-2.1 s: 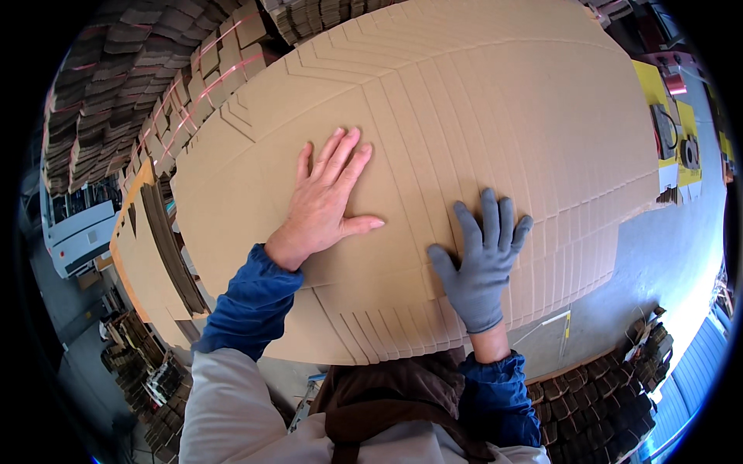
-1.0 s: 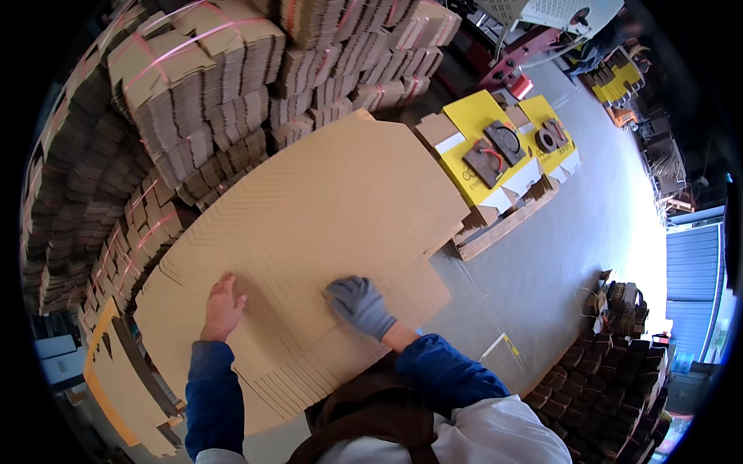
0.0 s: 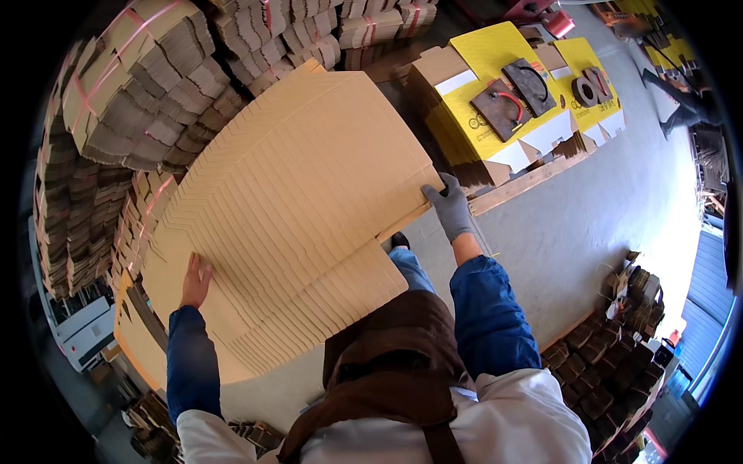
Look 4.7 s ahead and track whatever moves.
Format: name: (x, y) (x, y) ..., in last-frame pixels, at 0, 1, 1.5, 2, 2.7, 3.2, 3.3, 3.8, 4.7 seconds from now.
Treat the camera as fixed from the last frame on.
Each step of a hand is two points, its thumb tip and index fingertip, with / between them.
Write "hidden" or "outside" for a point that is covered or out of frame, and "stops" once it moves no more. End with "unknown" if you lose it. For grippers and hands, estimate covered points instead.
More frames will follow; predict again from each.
fanned stack of flat brown cardboard blanks: (290, 215) (284, 212) (281, 215) (274, 216) (277, 218) (272, 220) (273, 221) (267, 226) (262, 237)
right hand: (421, 187)/(437, 174) (407, 197)/(438, 169) (408, 197)/(398, 174) (402, 198)/(390, 184) (383, 197)/(369, 187) (368, 195)/(351, 189) (367, 197)/(351, 191) (348, 203)/(337, 192) (336, 208)/(318, 203)

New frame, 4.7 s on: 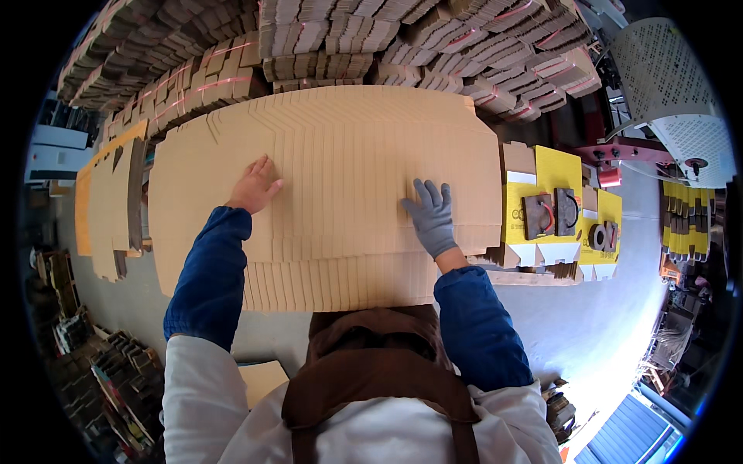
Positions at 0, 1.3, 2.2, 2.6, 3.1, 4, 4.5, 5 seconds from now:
fanned stack of flat brown cardboard blanks: (334, 191) (325, 190) (319, 191) (319, 191) (317, 188) (314, 186) (315, 189) (314, 194)
left hand: (276, 184)/(265, 161) (282, 182)/(271, 160) stops
right hand: (412, 211)/(403, 198) (375, 206)/(376, 187) (357, 204)/(353, 187) (347, 207)/(349, 190) (339, 205)/(332, 189) (314, 204)/(314, 187) (301, 202)/(298, 182) (281, 204)/(287, 188)

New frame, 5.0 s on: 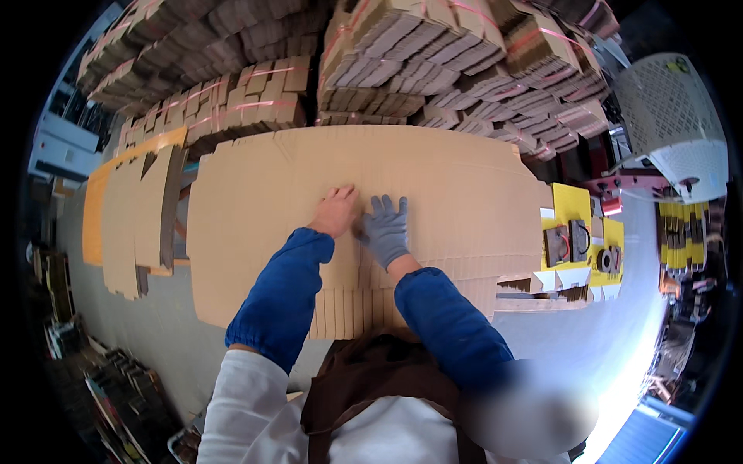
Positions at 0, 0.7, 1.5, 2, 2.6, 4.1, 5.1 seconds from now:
fanned stack of flat brown cardboard blanks: (366, 226) (396, 225) (366, 229) stops
left hand: (349, 219)/(353, 192) (332, 220)/(338, 191) (490, 324)/(484, 323) (394, 381)/(387, 377) (355, 370)/(356, 373) (246, 405)/(256, 404) (165, 376)/(168, 376)
right hand: (360, 233)/(365, 218) (421, 300)/(424, 279) (494, 321)/(494, 314) (452, 313)/(452, 306) (419, 304)/(419, 300) (200, 323)/(200, 314) (326, 364)/(333, 366)

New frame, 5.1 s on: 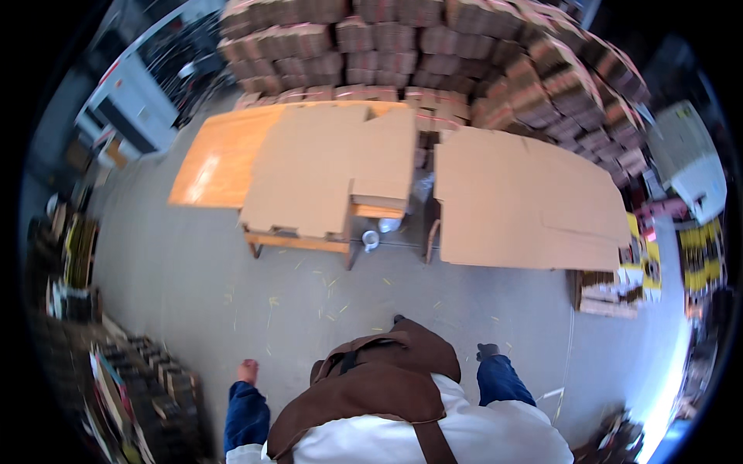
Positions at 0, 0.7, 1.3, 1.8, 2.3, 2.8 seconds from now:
squared stack of die-cut brown cardboard blanks: (327, 168) (327, 168) (333, 171) (344, 179) (345, 177) (339, 171)
left hand: (262, 356)/(265, 358) (323, 343)/(321, 346) (241, 213)/(236, 213) (273, 154)/(276, 166) (276, 156)/(272, 166) (278, 150)/(271, 158)
right hand: (476, 348)/(480, 351) (474, 319)/(475, 328) (410, 202)/(424, 200) (417, 178)/(432, 186) stops

